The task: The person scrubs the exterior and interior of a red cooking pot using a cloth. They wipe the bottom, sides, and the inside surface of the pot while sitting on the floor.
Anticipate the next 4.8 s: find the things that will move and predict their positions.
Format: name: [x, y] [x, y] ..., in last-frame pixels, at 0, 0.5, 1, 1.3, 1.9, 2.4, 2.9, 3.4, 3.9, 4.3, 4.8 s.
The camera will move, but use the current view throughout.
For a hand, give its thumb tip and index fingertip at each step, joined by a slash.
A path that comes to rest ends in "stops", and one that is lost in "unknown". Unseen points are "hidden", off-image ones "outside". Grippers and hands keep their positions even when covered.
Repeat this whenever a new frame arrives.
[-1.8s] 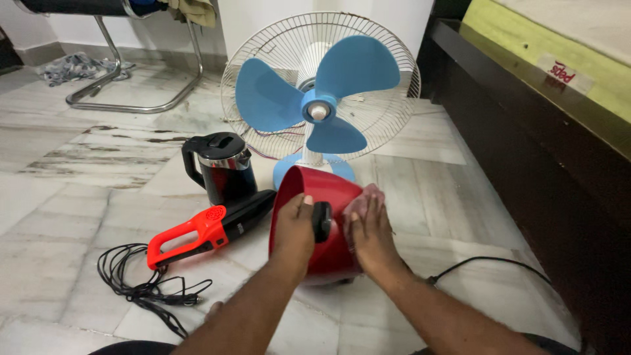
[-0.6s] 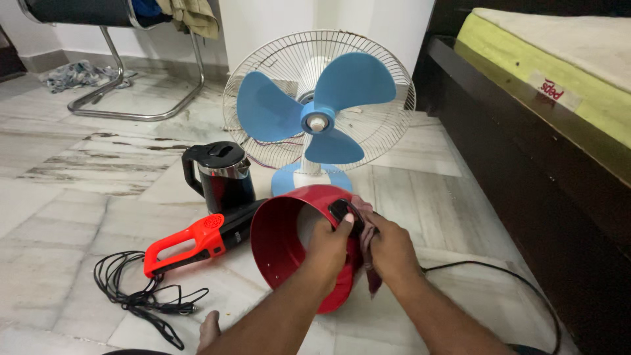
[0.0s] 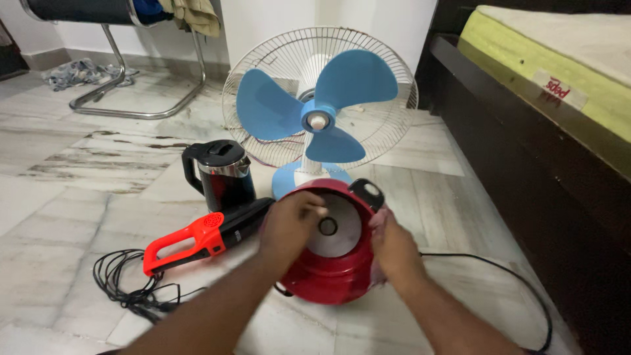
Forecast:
red electric cooking pot: [323, 240] [339, 226] [334, 232] [330, 238] [327, 238] [328, 231] [335, 244] stops
pink cleaning cloth: [379, 242] [393, 243] [388, 254] [387, 260] [326, 207] [303, 275] [313, 321] [285, 306] [306, 323] [318, 333] [334, 332]
left hand: [321, 213]/[318, 201] [291, 243]/[284, 202] [282, 220]/[279, 196] [279, 219]/[280, 200] [274, 216]/[274, 199] [278, 212]/[270, 207] [285, 230]/[276, 222] [276, 224]/[275, 211] [277, 228]/[275, 211] stops
right hand: [376, 236]/[379, 222] [392, 225]/[396, 221] [390, 237]/[388, 238] [386, 244]/[383, 246] [339, 237]/[330, 227] [338, 285]/[295, 272] [337, 334]/[315, 333] [301, 323]/[275, 306] outside/[319, 348] [324, 339]/[295, 320] [336, 335]/[345, 324]

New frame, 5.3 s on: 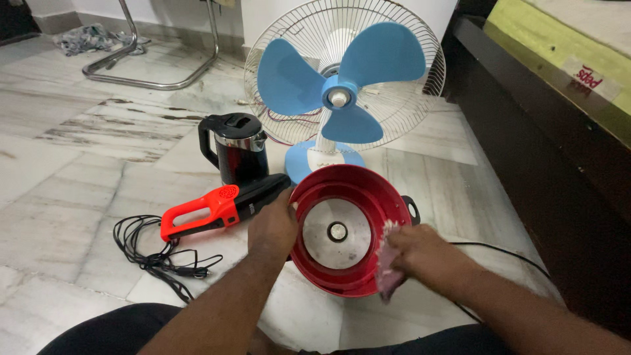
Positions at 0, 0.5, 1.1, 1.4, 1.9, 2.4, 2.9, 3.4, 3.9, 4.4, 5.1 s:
pink cleaning cloth: [388, 262] [371, 285] [360, 294] [385, 265] [399, 213] [370, 180] [332, 177] [352, 173] [322, 171] [307, 176] [296, 183]
left hand: [291, 206]/[292, 190] [291, 205]/[293, 189] [288, 204]/[291, 187] [293, 204]/[294, 188] [298, 210]/[297, 182] [305, 204]/[296, 184] [303, 204]/[297, 183] [304, 210]/[313, 169] [307, 198]/[304, 171] [301, 208]/[291, 186] [298, 206]/[298, 208]
right hand: [389, 277]/[384, 266] [390, 297]/[378, 285] [373, 304]/[368, 290] [403, 277]/[397, 276] [416, 223]/[410, 213] [386, 187]/[381, 176] [342, 162]/[324, 170] [372, 173]/[366, 167] [339, 174]/[325, 165] [319, 184]/[316, 176] [307, 193]/[298, 181]

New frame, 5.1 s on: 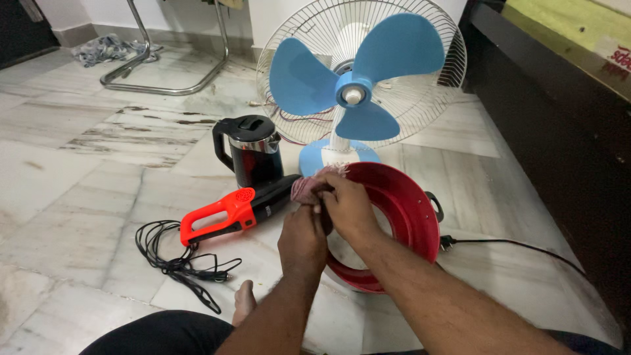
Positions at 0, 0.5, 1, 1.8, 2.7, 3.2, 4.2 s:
pink cleaning cloth: [313, 185] [325, 230] [327, 281] [336, 287] [339, 273] [364, 296] [356, 288]
left hand: [315, 208]/[315, 210] [323, 186]/[314, 180] [329, 218]/[318, 177] [331, 212]/[321, 178] [320, 199]/[317, 193] [337, 207]/[329, 176] [325, 217]/[318, 220]
right hand: [323, 195]/[314, 184] [321, 233]/[310, 214] [348, 280]/[332, 272] [357, 291]/[336, 268] [346, 274]/[339, 269] [374, 301]/[363, 288] [359, 285]/[348, 284]

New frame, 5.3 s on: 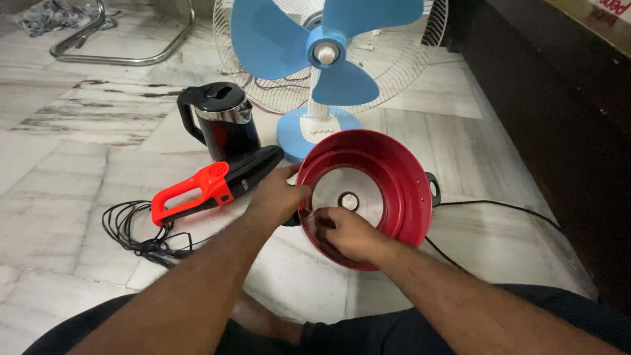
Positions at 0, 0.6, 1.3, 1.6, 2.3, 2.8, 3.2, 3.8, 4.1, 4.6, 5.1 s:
red electric cooking pot: [363, 199] [360, 197] [355, 191] [349, 189] [356, 195] [345, 199] [341, 189] [348, 194] [337, 178] [338, 187] [336, 183]
pink cleaning cloth: [318, 227] [336, 245] [354, 231] [341, 235] [360, 232] [353, 234] [341, 221] [312, 234] [368, 195] [335, 230] [310, 231]
left hand: [307, 193]/[301, 166] [307, 199]/[296, 187] [296, 195]/[294, 169] [293, 189]/[286, 163] [298, 191]/[290, 170] [295, 232]/[292, 234] [288, 218]/[288, 214] [290, 210]/[287, 184] [295, 195]/[275, 169] [292, 222]/[282, 201] [296, 228]/[290, 211]
right hand: [317, 232]/[310, 229] [337, 248]/[340, 249] [364, 229]/[353, 224] [353, 233]/[346, 224] [362, 236]/[359, 224] [360, 239]/[353, 225] [356, 220]/[349, 218] [311, 233]/[308, 237] [363, 216]/[352, 208] [337, 231]/[333, 232] [327, 240]/[319, 231]

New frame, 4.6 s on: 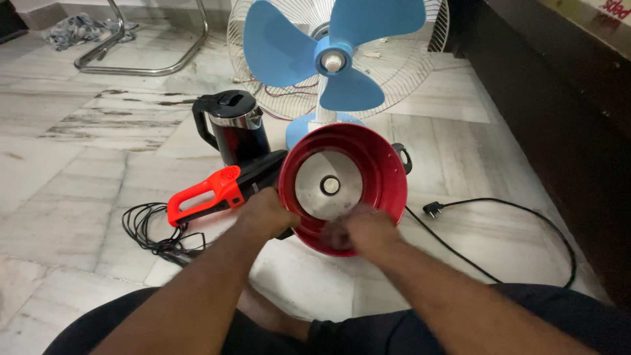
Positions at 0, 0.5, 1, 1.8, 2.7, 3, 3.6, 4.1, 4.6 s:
red electric cooking pot: [342, 189] [340, 186] [350, 178] [350, 189] [353, 196] [351, 197] [353, 201] [358, 202] [361, 196]
pink cleaning cloth: [340, 231] [316, 232] [349, 221] [317, 233] [319, 238] [338, 240] [323, 243] [347, 239] [351, 239]
left hand: [298, 223]/[289, 203] [302, 229]/[297, 213] [306, 202]/[280, 143] [299, 167]/[298, 157] [288, 183]/[292, 156] [287, 185]/[290, 157] [291, 191]/[290, 164] [307, 207]/[291, 179] [325, 230]/[310, 206]
right hand: [343, 232]/[339, 233] [333, 240]/[324, 232] [354, 226]/[355, 223] [323, 239]/[317, 234] [329, 244]/[330, 244] [330, 244]/[329, 234] [332, 247]/[327, 241] [332, 231]/[326, 232] [366, 246]/[353, 240]

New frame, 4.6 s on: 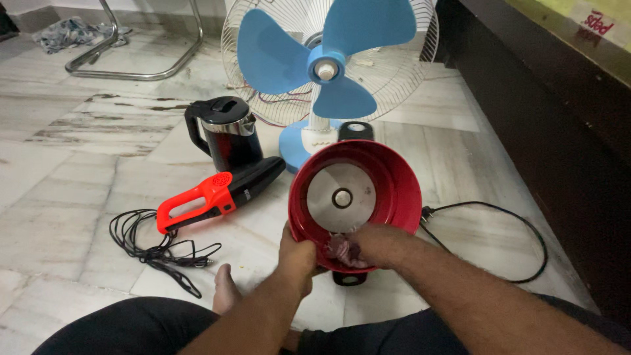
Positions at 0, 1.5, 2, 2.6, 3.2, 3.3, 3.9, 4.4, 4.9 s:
red electric cooking pot: [354, 206] [355, 204] [360, 207] [352, 198] [348, 199] [348, 203] [360, 214] [357, 203] [352, 192]
pink cleaning cloth: [344, 249] [340, 249] [370, 242] [362, 239] [334, 247] [347, 246] [350, 252] [334, 259] [333, 247]
left hand: [317, 240]/[302, 216] [310, 240]/[292, 191] [317, 233]/[292, 203] [318, 238]/[291, 202] [300, 207]/[285, 195] [299, 211]/[283, 192] [307, 235]/[293, 199] [310, 233]/[293, 210] [319, 230]/[306, 213]
right hand: [359, 257]/[346, 250] [349, 258]/[347, 251] [368, 255]/[372, 257] [362, 241]/[362, 239] [341, 243]/[335, 247] [352, 243]/[353, 241] [344, 260]/[347, 254] [329, 253]/[327, 251] [336, 244]/[341, 255]

